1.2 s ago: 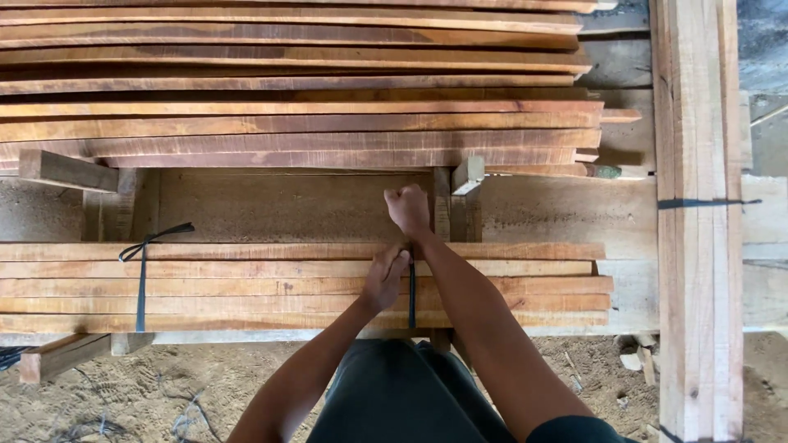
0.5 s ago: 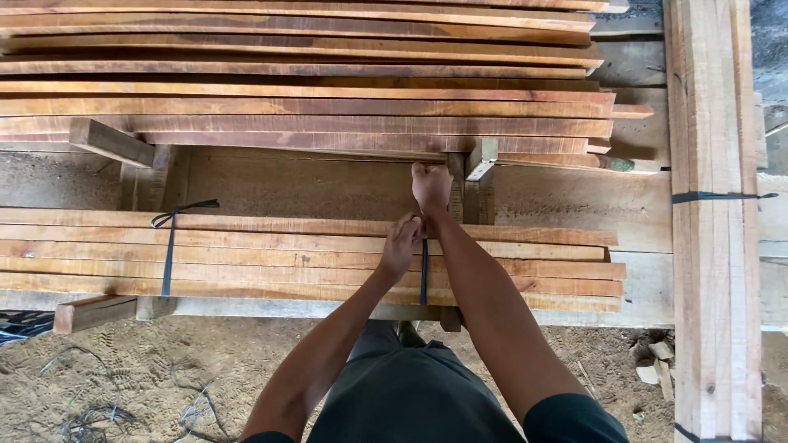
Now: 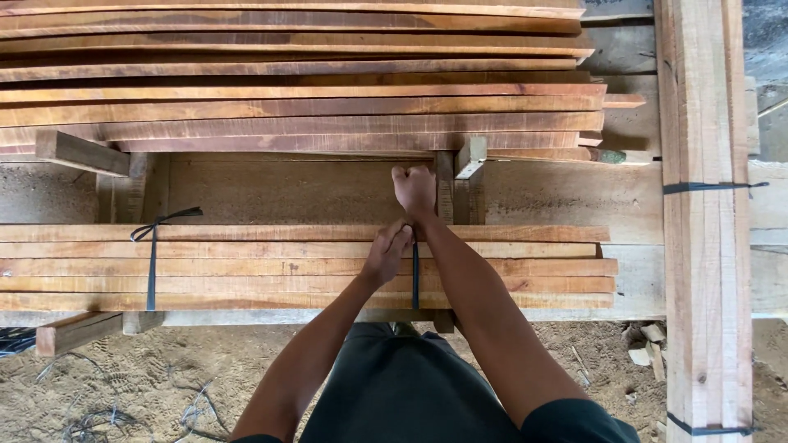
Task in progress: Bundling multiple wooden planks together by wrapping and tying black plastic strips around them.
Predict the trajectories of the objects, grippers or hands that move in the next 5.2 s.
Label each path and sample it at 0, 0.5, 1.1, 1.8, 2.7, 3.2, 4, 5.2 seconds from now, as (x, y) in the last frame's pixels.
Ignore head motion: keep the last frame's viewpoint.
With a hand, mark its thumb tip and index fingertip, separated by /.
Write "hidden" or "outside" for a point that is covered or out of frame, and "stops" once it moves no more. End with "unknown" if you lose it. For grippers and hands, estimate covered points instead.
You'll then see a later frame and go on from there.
left hand: (408, 223)/(408, 245) (410, 219)/(409, 243) (409, 195)/(405, 205) (405, 187)/(412, 194) (411, 204)/(420, 215) (421, 212)/(421, 216) (420, 214)/(415, 210) (412, 227)/(401, 211)
right hand: (401, 171)/(404, 189) (401, 182)/(407, 193) (438, 207)/(427, 216) (425, 243)/(413, 226) (431, 243)/(420, 241) (441, 214)/(439, 238) (416, 167)/(422, 140) (425, 222)/(418, 217)

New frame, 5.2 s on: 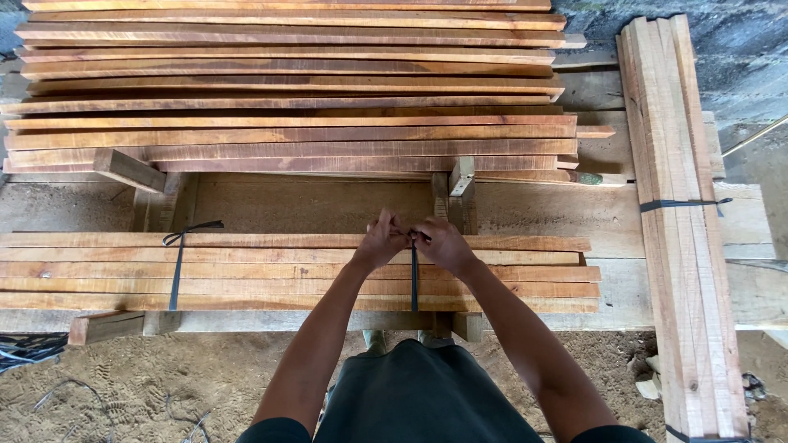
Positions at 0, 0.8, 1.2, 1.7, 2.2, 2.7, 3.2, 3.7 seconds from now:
left hand: (409, 240)/(399, 226) (409, 239)/(395, 232) (409, 238)/(397, 233) (404, 235)/(390, 236) (405, 232)/(389, 234) (405, 232)/(405, 226) (413, 231)/(408, 231) (405, 244)/(400, 243)
right hand: (420, 235)/(414, 230) (410, 238)/(410, 231) (411, 234)/(408, 231) (409, 232)/(408, 228) (412, 232)/(415, 235) (415, 233)/(417, 236) (413, 229)/(416, 233) (430, 224)/(432, 222)

